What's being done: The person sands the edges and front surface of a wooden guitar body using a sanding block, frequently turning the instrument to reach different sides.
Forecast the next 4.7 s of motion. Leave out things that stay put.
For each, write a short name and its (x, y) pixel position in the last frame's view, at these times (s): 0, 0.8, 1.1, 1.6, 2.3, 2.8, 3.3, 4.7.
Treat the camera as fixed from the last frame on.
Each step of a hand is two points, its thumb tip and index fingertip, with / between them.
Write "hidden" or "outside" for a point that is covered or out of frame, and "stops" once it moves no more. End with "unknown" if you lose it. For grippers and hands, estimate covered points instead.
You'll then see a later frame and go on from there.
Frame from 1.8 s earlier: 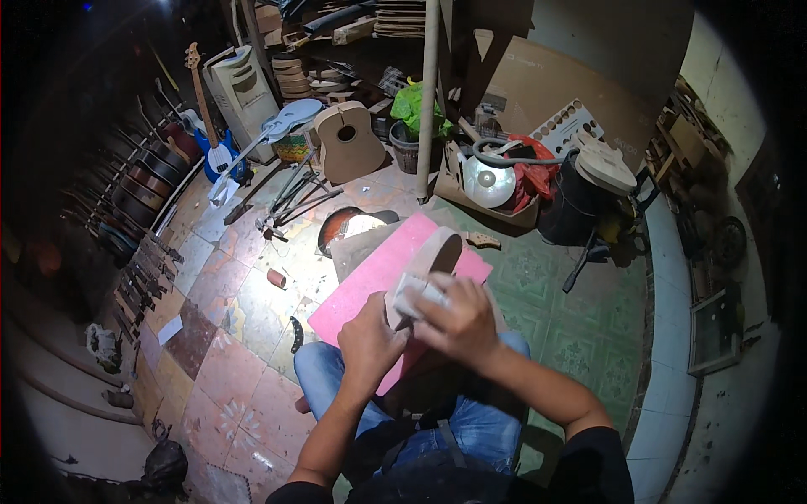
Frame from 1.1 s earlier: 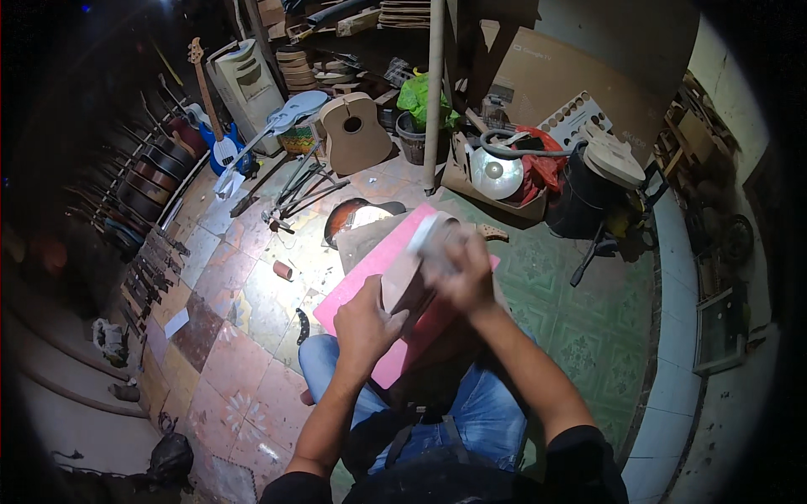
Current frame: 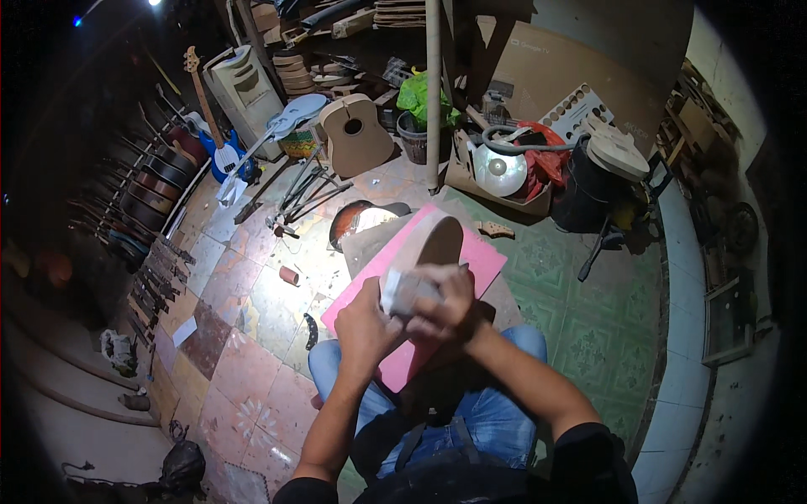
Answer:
unfinished wooden electric guitar body: (426, 262) (422, 279) (420, 278) (419, 280) (418, 273) (408, 276) (407, 279) (411, 303)
white sanding block: (406, 292) (452, 227) (445, 224) (442, 249) (447, 223) (426, 239) (484, 321) (471, 338)
left hand: (405, 309)/(381, 287) (411, 314)/(387, 286) (410, 312)/(388, 288) (415, 316)/(391, 289) (410, 313)/(387, 287) (409, 307)/(377, 290) (387, 250)/(376, 240) (401, 295)/(373, 282)
right hand: (410, 312)/(410, 289) (437, 262)/(438, 229) (437, 269)/(435, 236) (444, 272)/(434, 241) (429, 263)/(441, 238) (424, 263)/(434, 237) (484, 320)/(489, 304) (469, 336)/(470, 320)

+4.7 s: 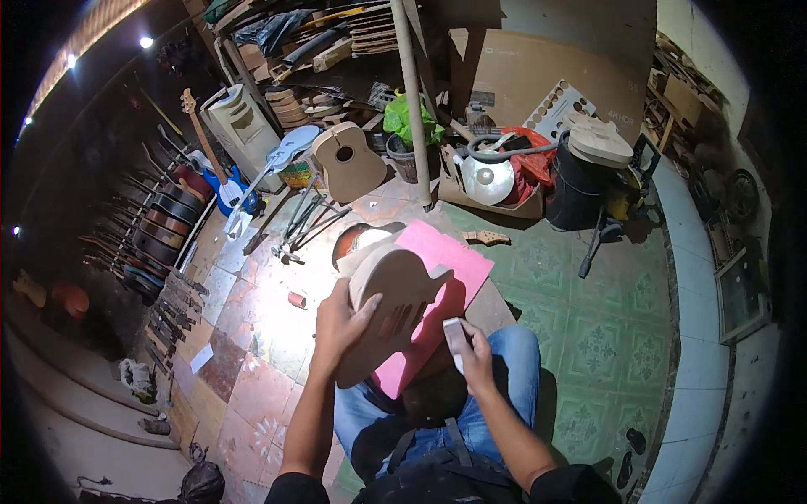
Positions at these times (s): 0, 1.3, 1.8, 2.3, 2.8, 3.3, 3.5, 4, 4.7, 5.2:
unfinished wooden electric guitar body: (388, 309) (383, 331) (385, 342) (385, 342) (384, 335) (387, 338) (391, 341) (393, 333) (390, 345) (387, 342)
white sanding block: (456, 340) (410, 302) (389, 330) (388, 336) (409, 309) (404, 316) (391, 331) (425, 311) (403, 334) (407, 324)
left hand: (378, 302)/(354, 293) (371, 346)/(354, 316) (379, 355)/(363, 323) (381, 357)/(365, 327) (382, 361)/(364, 324) (379, 361)/(362, 325) (378, 364)/(360, 328) (381, 364)/(365, 327) (386, 367)/(368, 330) (391, 364)/(373, 329)
right hand: (453, 338)/(456, 324) (397, 312)/(405, 288) (387, 340)/(397, 307) (382, 353)/(395, 323) (393, 335)/(409, 305) (397, 331)/(409, 305) (394, 337)/(405, 310) (417, 314)/(422, 297) (406, 341)/(413, 309) (400, 347)/(407, 316)

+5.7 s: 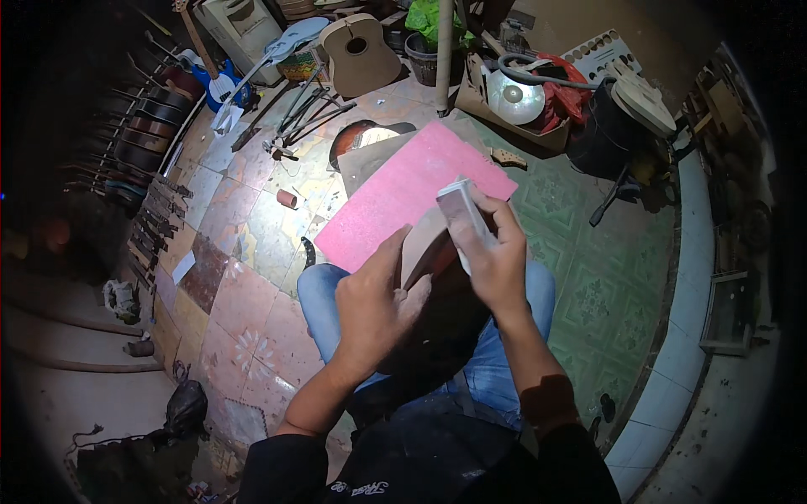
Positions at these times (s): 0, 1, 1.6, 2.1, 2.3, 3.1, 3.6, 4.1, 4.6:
unfinished wooden electric guitar body: (429, 255) (427, 250) (406, 249) (417, 247) (414, 259) (389, 257) (389, 267) (389, 271) (377, 259)
white sanding block: (464, 220) (417, 257) (426, 211) (413, 270) (451, 224) (409, 203) (429, 209) stops
left hand: (421, 280)/(403, 231) (420, 275)/(403, 226) (402, 276)/(382, 229) (398, 299)/(383, 254) (399, 297)/(383, 251) (379, 270)/(359, 231) (373, 260)/(353, 224) (385, 229)/(367, 211) (349, 311)/(320, 284)
right hand: (444, 240)/(460, 204) (428, 249)/(451, 214) (422, 239)/(438, 208) (414, 278)/(421, 231) (432, 246)/(434, 208) (400, 237)/(417, 196) (427, 207)/(430, 188) (426, 211)/(432, 191) (429, 205)/(434, 183)

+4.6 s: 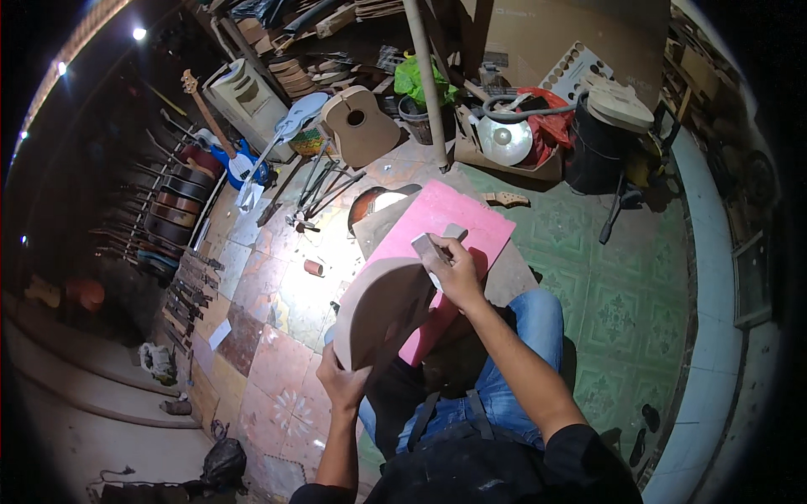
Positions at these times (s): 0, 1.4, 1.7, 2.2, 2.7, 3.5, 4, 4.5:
unfinished wooden electric guitar body: (388, 309) (396, 275) (397, 272) (404, 254) (407, 259) (394, 271) (387, 265) (386, 277)
white sanding block: (431, 257) (413, 219) (422, 221) (387, 269) (378, 294) (401, 255) (401, 219) (381, 237)
left hand: (368, 355)/(342, 334) (394, 305)/(369, 279) (395, 307)/(370, 277) (389, 305)/(367, 278) (391, 304)/(370, 278) (392, 302)/(369, 274) (380, 301)/(358, 271) (382, 300)/(360, 272)
right hand: (425, 257)/(429, 238) (404, 261)/(408, 237) (406, 255)/(413, 230) (401, 287)/(387, 262) (393, 303)/(374, 274) (399, 291)/(385, 262) (388, 258)/(395, 228) (394, 257)/(389, 231)

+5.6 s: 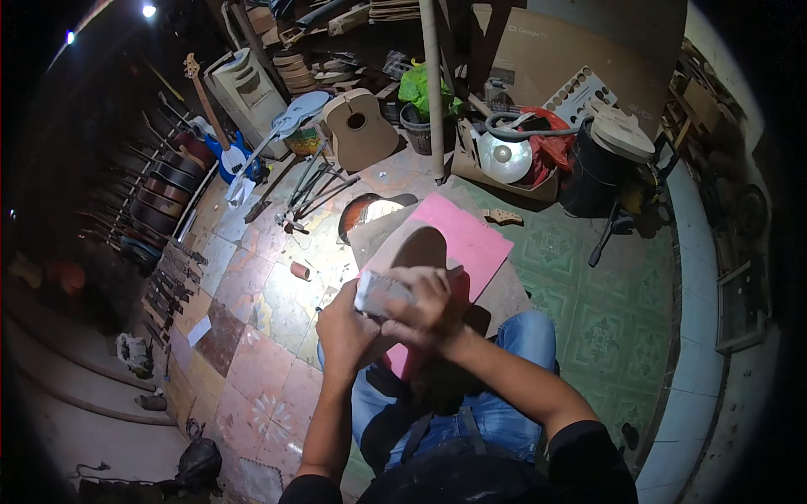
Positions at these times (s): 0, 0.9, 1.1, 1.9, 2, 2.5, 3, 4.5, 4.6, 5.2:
unfinished wooden electric guitar body: (410, 265) (384, 275) (390, 276) (392, 287) (391, 287) (383, 301) (386, 292) (429, 300) (436, 300) (425, 298)
white sanding block: (382, 295) (454, 328) (454, 327) (464, 305) (454, 278) (382, 249) (416, 221) (478, 330) (479, 336) (471, 282)
left hand: (384, 309)/(364, 279) (360, 213)/(344, 225) (379, 217)/(346, 227) (371, 296)/(357, 242) (371, 301)/(357, 247) (379, 298)/(366, 244) (378, 293)/(364, 240) (408, 240)/(393, 236) (420, 241)/(403, 236) (435, 276)/(414, 256)
right hand: (397, 300)/(394, 272) (451, 330)/(457, 315) (452, 328)/(458, 315) (457, 306)/(469, 290) (448, 283)/(463, 264) (387, 266)/(396, 238) (399, 241)/(411, 218) (483, 320)/(480, 315) (482, 324)/(482, 318) (471, 295)/(471, 278)

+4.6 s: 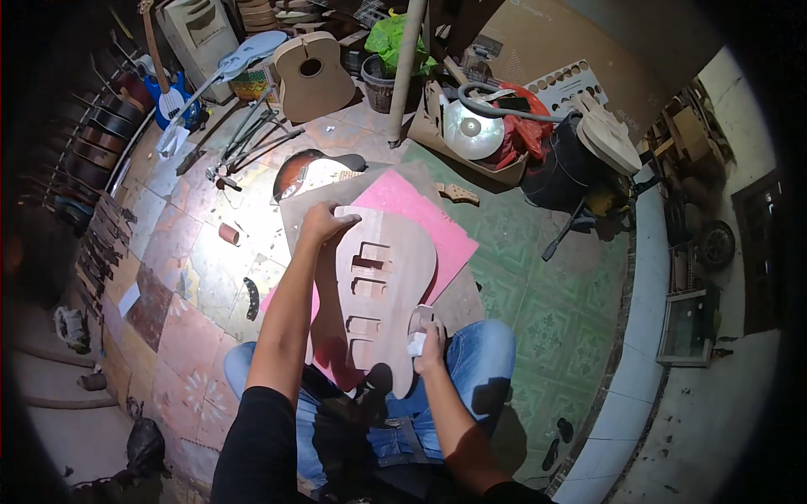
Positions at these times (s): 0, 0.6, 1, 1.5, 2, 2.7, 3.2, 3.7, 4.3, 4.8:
white sanding block: (419, 334) (416, 276) (424, 288) (424, 251) (417, 231) (425, 248) (413, 242) (403, 281) (369, 346) (384, 309)
left hand: (359, 221)/(340, 211) (374, 264)/(351, 239) (370, 273)/(358, 240) (369, 274)/(359, 241) (365, 275)/(356, 241) (367, 273)/(358, 239) (347, 283)/(335, 261) (342, 276)/(321, 262) stops
right hand: (424, 322)/(423, 314) (414, 291)/(415, 272) (426, 290)/(421, 276) (424, 261)/(423, 247) (420, 249)/(419, 232) (420, 257)/(422, 238) (407, 266)/(405, 247) (389, 301)/(396, 286) (376, 336)/(382, 319) (381, 306)/(388, 289)

